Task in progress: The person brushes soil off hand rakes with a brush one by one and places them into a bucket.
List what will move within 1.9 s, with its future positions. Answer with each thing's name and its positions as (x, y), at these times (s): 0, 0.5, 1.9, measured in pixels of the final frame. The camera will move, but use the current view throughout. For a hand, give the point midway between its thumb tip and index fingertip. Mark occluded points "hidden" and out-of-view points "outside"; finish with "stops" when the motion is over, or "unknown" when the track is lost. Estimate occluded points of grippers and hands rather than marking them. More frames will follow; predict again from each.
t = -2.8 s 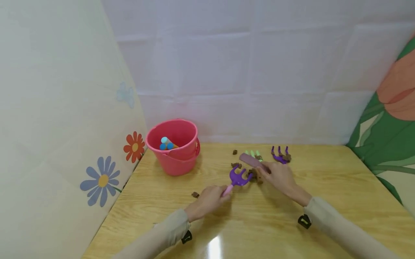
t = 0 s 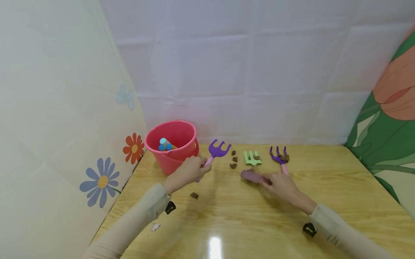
purple hand rake with pink handle: (213, 155) (202, 140) hidden
left hand: (210, 171) (198, 155) unknown

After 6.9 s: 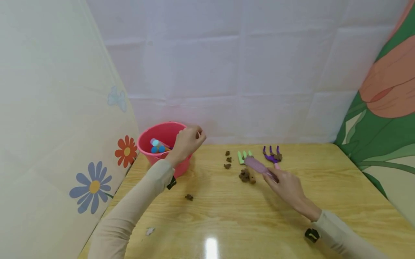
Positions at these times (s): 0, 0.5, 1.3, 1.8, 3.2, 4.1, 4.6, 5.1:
green hand rake with wooden handle: (245, 162) (245, 162) (245, 162) (245, 162) (246, 162) (248, 161) (246, 160) (235, 159)
left hand: (204, 135) (221, 144) (245, 166) (256, 176) (258, 181) (255, 171) (247, 167) (239, 168)
right hand: (268, 177) (273, 170) (274, 170) (273, 171) (272, 174) (275, 172) (273, 175) (267, 177)

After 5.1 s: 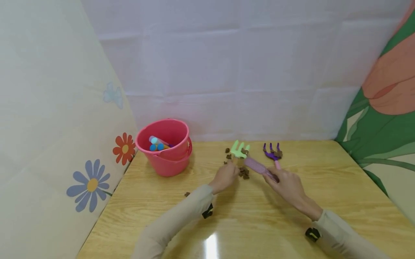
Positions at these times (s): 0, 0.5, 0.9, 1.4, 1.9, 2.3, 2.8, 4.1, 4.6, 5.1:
green hand rake with wooden handle: (236, 157) (228, 161) (223, 163) (223, 165) (224, 166) (224, 165) (224, 165) (226, 167) stops
mauve cleaning brush: (261, 169) (251, 168) (244, 168) (244, 169) (245, 169) (245, 168) (245, 169) (250, 162) (250, 165) (254, 160)
left hand: (239, 166) (227, 173) (222, 177) (222, 179) (222, 180) (223, 180) stops
right hand: (268, 175) (259, 173) (254, 172) (254, 171) (254, 172) (255, 171) (256, 170) (260, 168) (256, 170) (262, 169)

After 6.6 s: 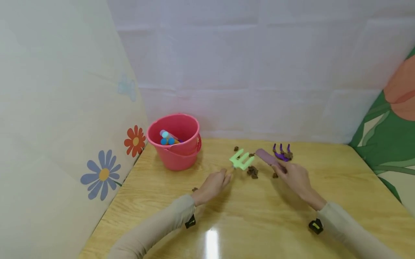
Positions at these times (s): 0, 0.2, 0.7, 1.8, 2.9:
green hand rake with wooden handle: (235, 165) (236, 165) (233, 164) (222, 146) hidden
mauve cleaning brush: (271, 160) (263, 165) (272, 170) (273, 169) hidden
left hand: (231, 179) (232, 179) (227, 176) (220, 148) unknown
right hand: (275, 166) (273, 171) (281, 179) (281, 177) unknown

